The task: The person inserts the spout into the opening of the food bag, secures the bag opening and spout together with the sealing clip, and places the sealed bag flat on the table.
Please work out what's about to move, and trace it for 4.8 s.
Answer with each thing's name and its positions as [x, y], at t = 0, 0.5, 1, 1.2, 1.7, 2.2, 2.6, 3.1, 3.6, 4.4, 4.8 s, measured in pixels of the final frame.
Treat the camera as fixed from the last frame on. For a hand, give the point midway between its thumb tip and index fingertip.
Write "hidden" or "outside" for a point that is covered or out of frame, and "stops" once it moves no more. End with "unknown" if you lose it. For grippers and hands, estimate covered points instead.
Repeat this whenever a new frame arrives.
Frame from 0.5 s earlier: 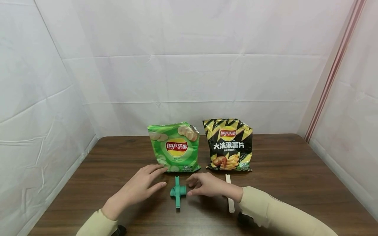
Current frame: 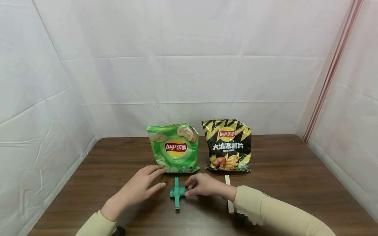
green sealing clip: [177, 193] [177, 194] [178, 196] [178, 197] [178, 197] [181, 190] [182, 185] [183, 182] [183, 184] [180, 175] [180, 173]
green capped spout: [180, 192] [180, 192] [180, 194] [180, 195] [180, 194] [183, 187] [184, 181] [184, 178] [184, 179] [182, 170] [182, 169]
right hand: [182, 187] [182, 188] [182, 189] [182, 189] [181, 188] [183, 180] [183, 175] [183, 171] [182, 172] [178, 164] [178, 163]

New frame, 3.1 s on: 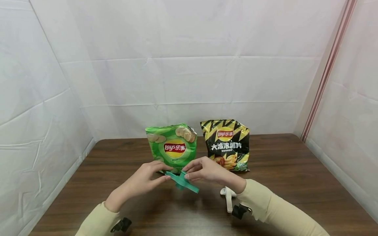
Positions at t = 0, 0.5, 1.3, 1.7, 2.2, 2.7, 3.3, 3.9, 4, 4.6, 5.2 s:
green sealing clip: [182, 182] [182, 184] [179, 175] [179, 173] [178, 176] [179, 178] [178, 178] [175, 179] [175, 179] [174, 181] [176, 189]
green capped spout: [183, 178] [183, 179] [181, 170] [181, 169] [180, 171] [180, 174] [180, 173] [178, 174] [178, 174] [176, 175] [174, 179]
left hand: [169, 172] [168, 175] [165, 169] [164, 167] [164, 170] [162, 170] [160, 169] [156, 172] [156, 173] [155, 174] [156, 180]
right hand: [182, 171] [181, 172] [177, 164] [177, 163] [176, 167] [176, 169] [175, 169] [173, 170] [173, 170] [172, 170] [170, 173]

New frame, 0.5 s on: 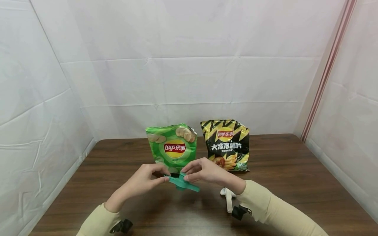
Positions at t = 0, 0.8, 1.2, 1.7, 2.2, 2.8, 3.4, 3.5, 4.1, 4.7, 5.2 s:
green sealing clip: [182, 184] [179, 175] [179, 174] [179, 177] [179, 178] [178, 178] [176, 179] [175, 179] [174, 181] [176, 189] [182, 196]
green capped spout: [183, 179] [181, 170] [181, 169] [180, 171] [181, 174] [180, 173] [178, 174] [178, 174] [177, 175] [174, 179] [178, 173]
left hand: [168, 175] [165, 169] [164, 168] [164, 171] [162, 170] [160, 170] [157, 172] [156, 173] [155, 174] [157, 180] [157, 186]
right hand: [181, 172] [177, 164] [177, 163] [176, 167] [177, 169] [175, 169] [173, 170] [173, 170] [172, 170] [170, 173] [175, 166]

